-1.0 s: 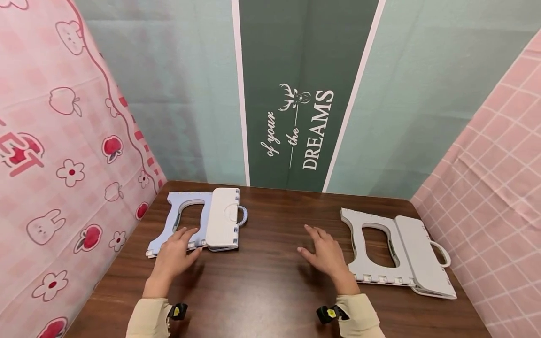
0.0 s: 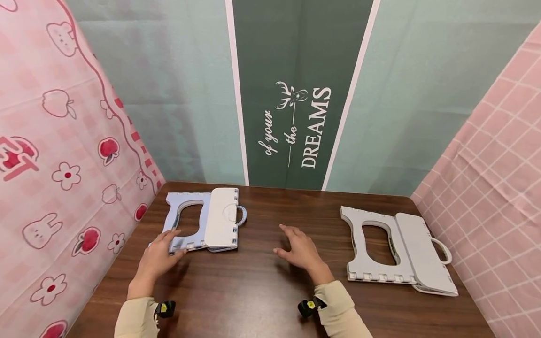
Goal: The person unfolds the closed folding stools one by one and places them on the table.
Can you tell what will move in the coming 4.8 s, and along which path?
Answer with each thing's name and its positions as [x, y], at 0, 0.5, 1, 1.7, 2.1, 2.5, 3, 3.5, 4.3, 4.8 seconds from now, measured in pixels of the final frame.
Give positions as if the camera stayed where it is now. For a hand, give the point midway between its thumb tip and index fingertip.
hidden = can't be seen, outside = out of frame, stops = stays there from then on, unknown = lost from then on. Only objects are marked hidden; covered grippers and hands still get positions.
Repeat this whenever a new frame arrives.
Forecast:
left hand: [184, 243] [179, 245] [172, 247] [165, 248] [163, 249] [161, 251] [159, 251] [158, 251] [158, 253] [165, 253]
right hand: [282, 240] [270, 240] [261, 238] [247, 236] [242, 236] [236, 238] [235, 242] [233, 239] [233, 239] [238, 239]

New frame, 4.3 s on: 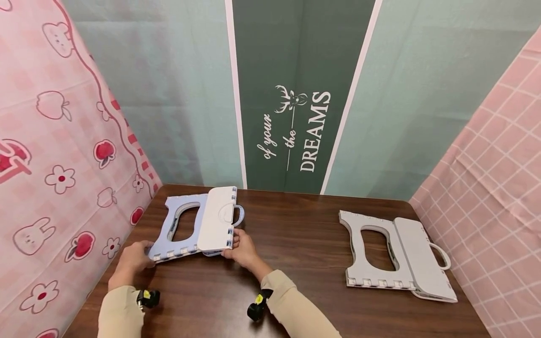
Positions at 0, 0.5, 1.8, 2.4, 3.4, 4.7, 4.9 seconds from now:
blue and white folding stool: [198, 223] [205, 223] [216, 221] [220, 219] [226, 217] [231, 214] [232, 214]
left hand: [154, 257] [161, 258] [175, 257] [181, 258] [192, 260] [210, 263] [213, 264]
right hand: [231, 244] [236, 244] [247, 240] [249, 236] [248, 232] [245, 221] [245, 220]

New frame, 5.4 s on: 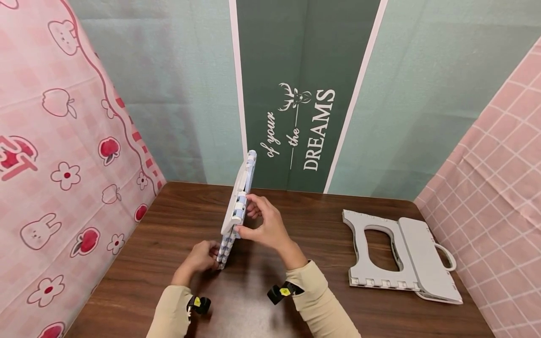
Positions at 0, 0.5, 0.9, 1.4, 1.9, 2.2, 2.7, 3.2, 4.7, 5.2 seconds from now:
left hand: [222, 263] [228, 262] [229, 262] [228, 265] [229, 266] [230, 266] [229, 255] [228, 250] stops
right hand: [244, 215] [241, 212] [238, 211] [232, 210] [226, 209] [226, 209] [226, 209] [226, 210] [236, 230] [235, 239]

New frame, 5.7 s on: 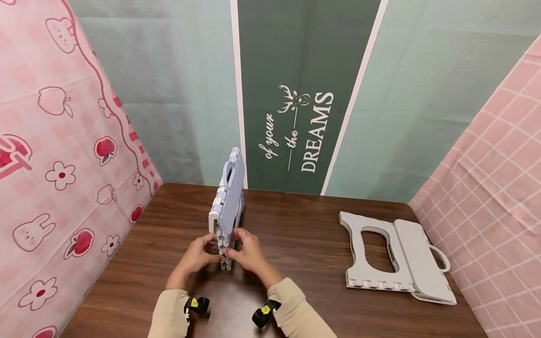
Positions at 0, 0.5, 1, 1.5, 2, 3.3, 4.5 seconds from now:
left hand: [226, 252] [226, 250] [226, 249] [221, 250] [219, 250] [211, 245] [207, 245]
right hand: [231, 244] [230, 244] [231, 244] [234, 246] [238, 246] [245, 245] [249, 244]

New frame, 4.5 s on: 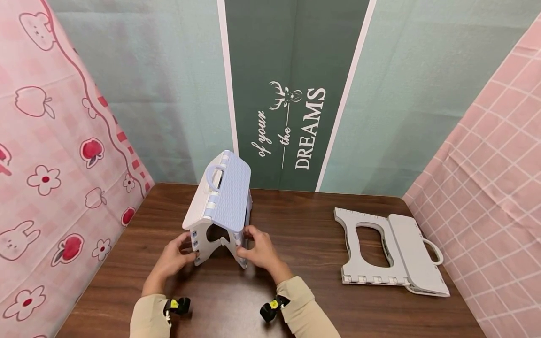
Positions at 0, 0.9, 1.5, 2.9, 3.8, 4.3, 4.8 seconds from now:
left hand: [201, 246] [199, 246] [197, 245] [188, 234] [197, 222] [205, 214] [209, 211]
right hand: [244, 244] [244, 244] [243, 243] [249, 227] [243, 217] [231, 216] [224, 214]

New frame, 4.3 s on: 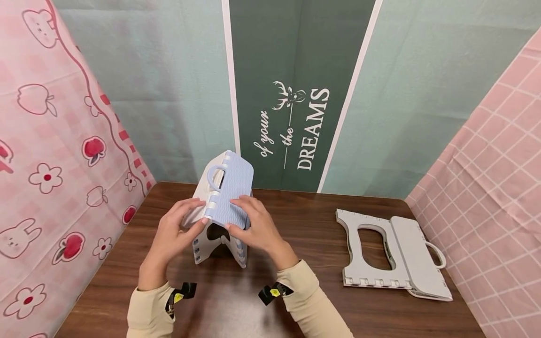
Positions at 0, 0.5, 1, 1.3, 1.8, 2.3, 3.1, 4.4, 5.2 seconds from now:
left hand: [207, 215] [210, 212] [211, 213] [211, 213] [211, 213] [212, 214] [214, 216] [226, 219] [263, 225]
right hand: [233, 216] [226, 215] [227, 214] [227, 214] [227, 214] [227, 214] [227, 215] [245, 222] [280, 221]

